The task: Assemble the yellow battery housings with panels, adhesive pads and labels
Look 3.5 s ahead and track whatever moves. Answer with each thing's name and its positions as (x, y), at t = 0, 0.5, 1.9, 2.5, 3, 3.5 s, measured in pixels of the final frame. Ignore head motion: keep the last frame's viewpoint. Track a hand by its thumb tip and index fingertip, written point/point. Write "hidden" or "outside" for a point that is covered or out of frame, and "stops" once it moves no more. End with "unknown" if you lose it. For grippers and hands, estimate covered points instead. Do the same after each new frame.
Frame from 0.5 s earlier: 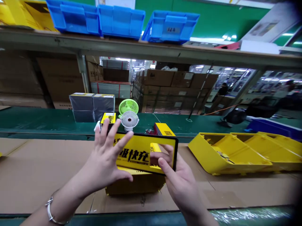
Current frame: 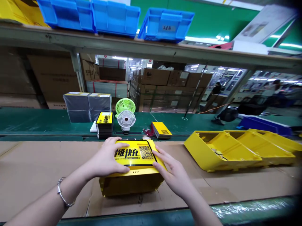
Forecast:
yellow battery housing: (132, 171) (132, 171) (132, 171) (132, 171) (134, 168) (169, 159)
left hand: (128, 170)/(129, 145) (134, 172)/(133, 145) (120, 165)/(119, 143) (111, 162)/(113, 145) (108, 187)/(101, 167) unknown
right hand: (155, 163)/(153, 151) (158, 164)/(155, 153) (146, 157)/(148, 139) (154, 160)/(150, 144) (158, 176)/(155, 177) (147, 181)/(142, 166)

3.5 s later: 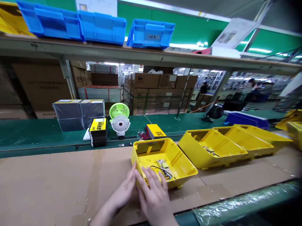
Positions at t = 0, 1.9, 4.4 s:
yellow battery housing: (163, 163) (183, 155) (183, 155)
right hand: (144, 189)/(138, 173) (116, 165)/(105, 177) (115, 178)/(114, 171)

